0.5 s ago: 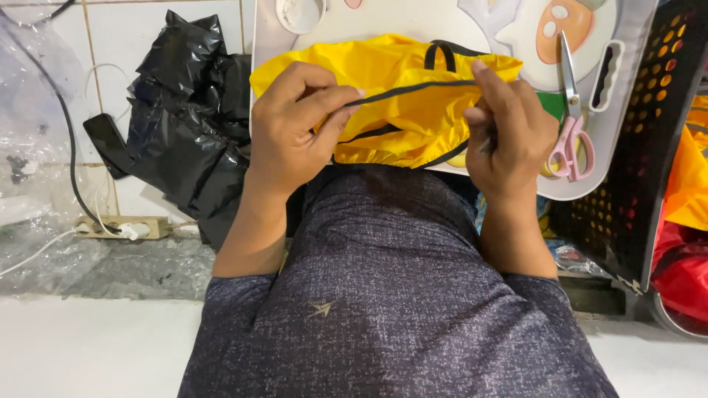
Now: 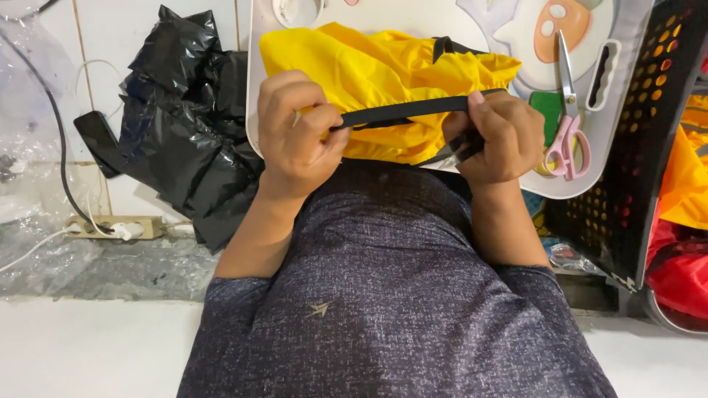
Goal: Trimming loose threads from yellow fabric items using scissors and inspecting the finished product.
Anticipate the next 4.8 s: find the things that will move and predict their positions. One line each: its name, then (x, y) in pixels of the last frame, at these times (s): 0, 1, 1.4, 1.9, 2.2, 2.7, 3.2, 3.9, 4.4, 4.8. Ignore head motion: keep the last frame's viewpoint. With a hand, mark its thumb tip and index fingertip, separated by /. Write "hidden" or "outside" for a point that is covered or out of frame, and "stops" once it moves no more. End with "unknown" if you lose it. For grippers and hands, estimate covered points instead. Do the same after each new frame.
yellow fabric cover with black trim: (382, 88) (393, 83) (392, 104) (390, 105) (389, 105) (380, 103) (371, 100) (370, 98) (374, 101) (383, 95)
small black thread snips: (467, 145) (532, 118) (568, 82) (585, 73) (585, 71) (512, 76) (439, 128) (417, 128) (469, 111) (428, 170)
left hand: (327, 96)/(334, 122) (357, 106)/(351, 97) (341, 107)/(338, 132) (334, 119)/(346, 123) (339, 115)/(351, 115) (360, 118)/(359, 122) (371, 117)/(367, 120) (377, 124)/(369, 124) (379, 126)/(371, 122) (359, 117)/(357, 134)
right hand: (460, 102)/(470, 97) (527, 85)/(529, 79) (538, 70)/(527, 79) (552, 67)/(549, 79) (553, 65)/(551, 74) (485, 78)/(490, 61) (430, 139)/(435, 109) (400, 137)/(413, 117) (455, 122)/(471, 104) (422, 131)/(427, 135)

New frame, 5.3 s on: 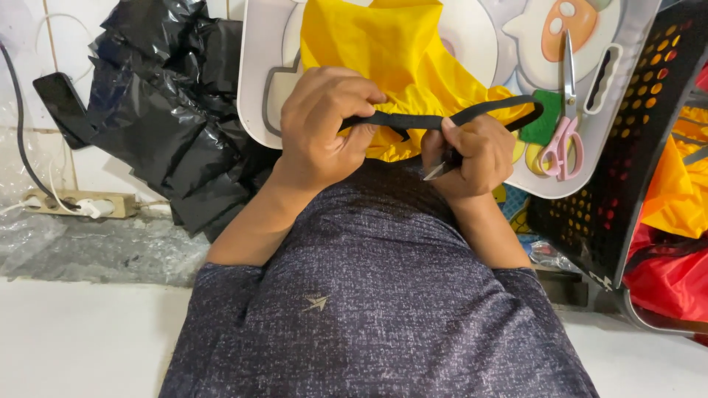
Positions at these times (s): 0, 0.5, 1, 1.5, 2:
small black thread snips: (444, 165) (456, 123) (435, 101) (452, 100) (448, 106)
left hand: (374, 102)/(368, 110) (412, 103)/(406, 78) (411, 105)/(398, 100) (402, 100)/(385, 96) (408, 113)/(394, 112)
right hand: (439, 128)/(450, 137) (436, 101)/(446, 104) (452, 115)/(420, 97) (452, 120)/(452, 86) (457, 120)/(444, 108)

